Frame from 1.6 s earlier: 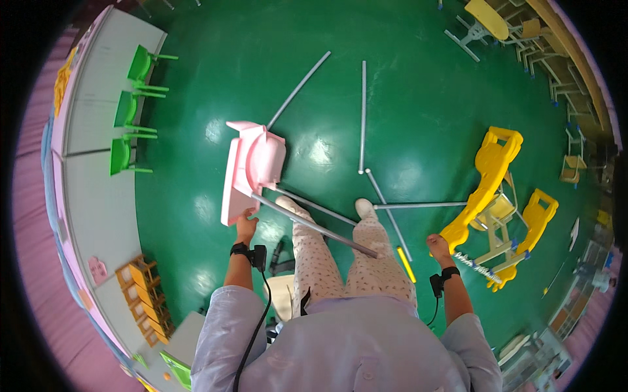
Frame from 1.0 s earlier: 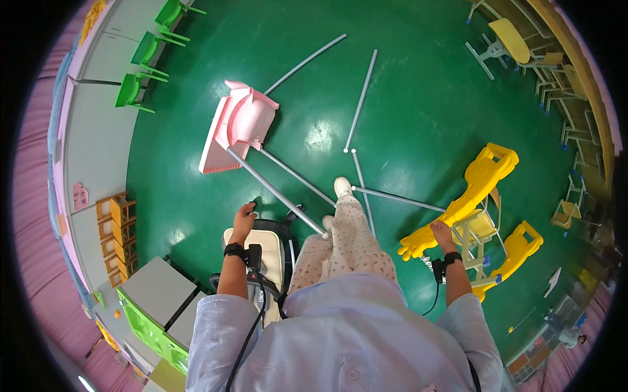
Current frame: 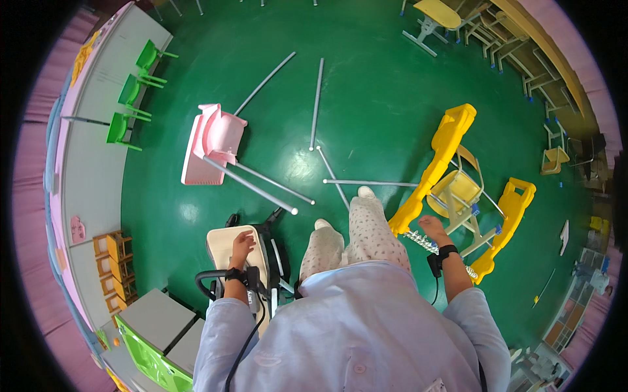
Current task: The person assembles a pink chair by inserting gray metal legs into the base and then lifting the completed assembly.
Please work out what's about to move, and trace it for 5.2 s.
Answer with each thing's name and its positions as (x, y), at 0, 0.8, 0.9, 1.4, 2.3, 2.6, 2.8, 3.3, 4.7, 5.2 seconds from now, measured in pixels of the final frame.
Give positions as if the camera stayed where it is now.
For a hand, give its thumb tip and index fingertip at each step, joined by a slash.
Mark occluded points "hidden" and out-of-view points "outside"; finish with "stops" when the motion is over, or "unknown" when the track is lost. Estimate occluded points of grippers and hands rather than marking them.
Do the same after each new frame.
gray metal chair leg: (371, 182) (371, 182) (371, 182) (374, 191) (374, 99) (396, 72) (421, 51) (371, 63) (279, 71) (280, 79)
left hand: (249, 242)/(250, 234) (250, 268)/(249, 265) (250, 269)/(249, 266) (233, 249)/(230, 244) (273, 230)/(218, 205) (303, 281)/(237, 289) (340, 224)/(339, 174) (283, 171)/(269, 156) (204, 129)/(207, 122) (196, 150)/(197, 143)
right hand: (417, 222)/(417, 222) (393, 211)/(396, 207) (391, 210)/(394, 205) (381, 193)/(381, 191) (370, 127)/(374, 125) (380, 105)/(383, 103) (383, 86)/(385, 86) (372, 49)/(366, 55) (344, 46)/(345, 36) (319, 69)/(331, 65)

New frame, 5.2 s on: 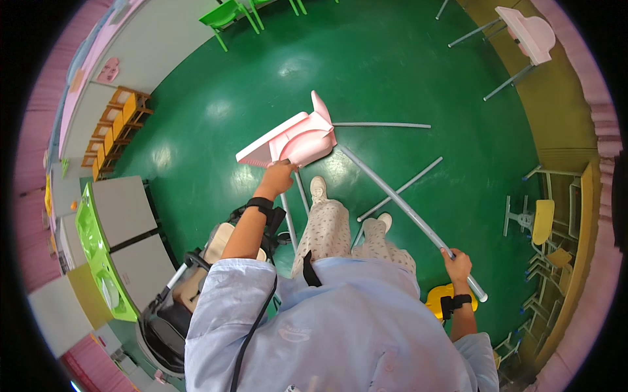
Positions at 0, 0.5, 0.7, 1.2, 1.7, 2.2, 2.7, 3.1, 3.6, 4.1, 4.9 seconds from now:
gray metal chair leg: (414, 216) (396, 209) (394, 206) (388, 198) (381, 200) (389, 188) (395, 179) (395, 183) (392, 184) (386, 190) (383, 191)
left hand: (288, 180)/(294, 172) (267, 190)/(271, 187) (269, 188)/(272, 185) (272, 196)/(273, 194) (280, 211)/(268, 203) (282, 216)/(271, 203) (280, 219)/(272, 203) (282, 221)/(272, 203) (281, 219)/(273, 202) (282, 221)/(272, 201) (284, 229)/(272, 207)
right hand: (442, 251)/(450, 253) (412, 240)/(422, 244) (410, 234)/(419, 238) (406, 231)/(414, 235) (402, 234)/(412, 235) (415, 216)/(427, 213) (421, 211)/(431, 208) (419, 213)/(430, 210) (416, 212)/(427, 209) (411, 225)/(417, 220) (410, 227)/(415, 220)

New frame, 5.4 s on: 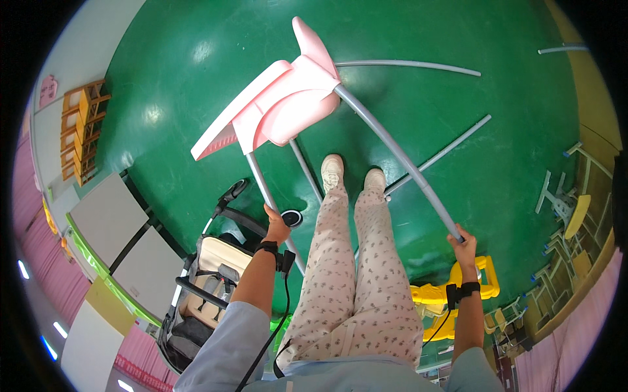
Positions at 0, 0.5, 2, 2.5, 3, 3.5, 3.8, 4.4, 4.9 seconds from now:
gray metal chair leg: (420, 178) (412, 162) (405, 161) (408, 164) (409, 163) (416, 170) (424, 177) stops
left hand: (287, 229)/(265, 204) (285, 228)/(264, 205) (287, 229)/(267, 207) (289, 228)/(268, 203) (299, 240)/(282, 230) (305, 266)/(295, 259) (299, 267)/(284, 257) (293, 262)/(280, 247) (328, 275)/(319, 260)
right hand: (451, 233)/(458, 222) (442, 212)/(447, 200) (434, 209)/(439, 206) (431, 191)/(438, 193) (444, 217)/(456, 210) (455, 241)/(466, 231) (460, 255)/(476, 237) (473, 294)/(484, 285) (498, 292)/(502, 286)

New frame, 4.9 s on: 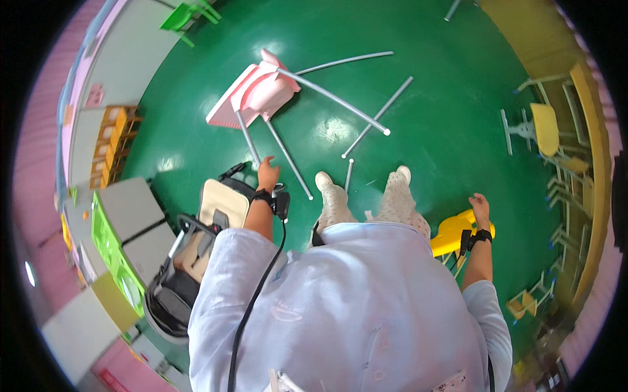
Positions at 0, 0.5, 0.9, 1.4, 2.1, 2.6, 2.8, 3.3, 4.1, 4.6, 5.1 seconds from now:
gray metal chair leg: (379, 116) (379, 116) (379, 116) (379, 116) (379, 116) (380, 123) (378, 123) (349, 126) (339, 131) stops
left hand: (278, 164)/(271, 153) (309, 161)/(301, 148) (320, 174)/(314, 162) (348, 185)/(342, 177) (363, 159)/(358, 150) (360, 152)/(357, 151) (358, 154)/(356, 153) (352, 169)/(353, 176) (357, 169)/(358, 173) (354, 165)/(356, 170) (351, 163)/(353, 169)
right hand: (469, 202)/(473, 198) (493, 182)/(493, 179) (489, 155)/(490, 151) (476, 99)/(476, 96) (432, 98)/(432, 96) (438, 100)/(438, 98) (435, 97)/(435, 96) (427, 98)/(426, 97) (430, 101)/(430, 100) stops

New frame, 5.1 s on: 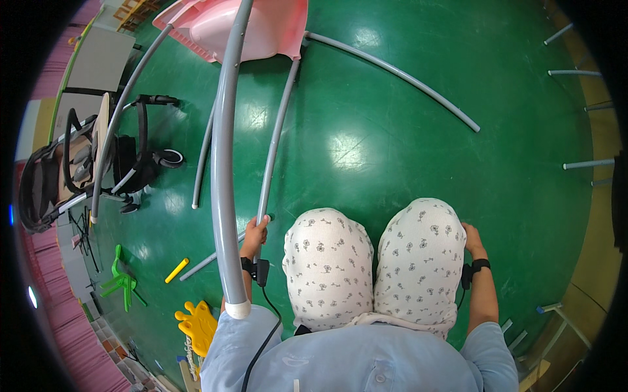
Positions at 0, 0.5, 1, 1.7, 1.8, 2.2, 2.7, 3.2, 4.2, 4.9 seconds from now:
gray metal chair leg: (272, 157) (271, 157) (279, 155) (279, 158) (280, 158) (283, 159) (280, 158) (278, 157) (340, 142) (341, 133)
left hand: (267, 216)/(266, 224) (269, 216)/(268, 225) (279, 211)/(283, 224) (283, 208)/(283, 216) (284, 207)/(284, 216) (293, 207)/(285, 210) (290, 205)/(288, 207) (293, 204)/(292, 208) (347, 167)/(350, 169) (317, 175)/(321, 169)
right hand: (457, 231)/(457, 229) (453, 234)/(454, 232) (453, 231)/(454, 229) (461, 233)/(457, 232) (462, 233)/(459, 232) (463, 235)/(461, 235) (459, 238)/(458, 236) (463, 236)/(463, 234) (409, 227)/(406, 225) (376, 215)/(372, 215)

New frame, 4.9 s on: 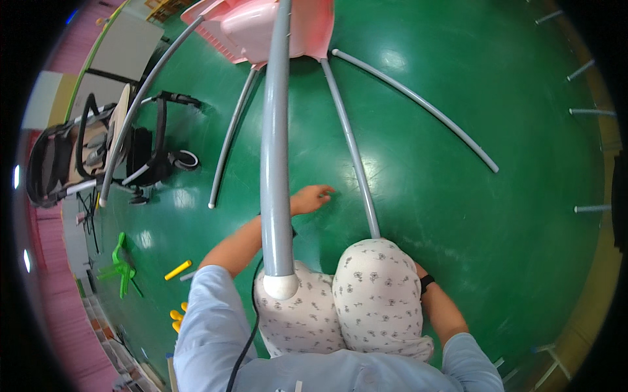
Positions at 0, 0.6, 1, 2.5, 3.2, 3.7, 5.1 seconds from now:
pink high chair: (261, 27) (261, 27) (261, 27) (261, 27) (261, 27) (261, 27) (224, 44)
gray metal chair leg: (275, 132) (275, 132) (347, 100) (342, 120) (361, 103) (375, 81) (320, 60)
gray metal chair leg: (357, 162) (387, 176) (360, 125) hidden (348, 143) (351, 137) (398, 159)
left hand: (329, 199)/(333, 194) (267, 115)/(278, 111) (385, 128)/(370, 136) (376, 137)/(370, 152) (402, 132)/(384, 128) (403, 115)/(388, 104) (316, 98)/(353, 111)
right hand: (383, 246)/(378, 245) (400, 249)/(400, 244) (391, 240)/(393, 244) (364, 231)/(367, 242) (364, 210)/(364, 217) (373, 207)/(370, 214) (436, 260)/(446, 269)

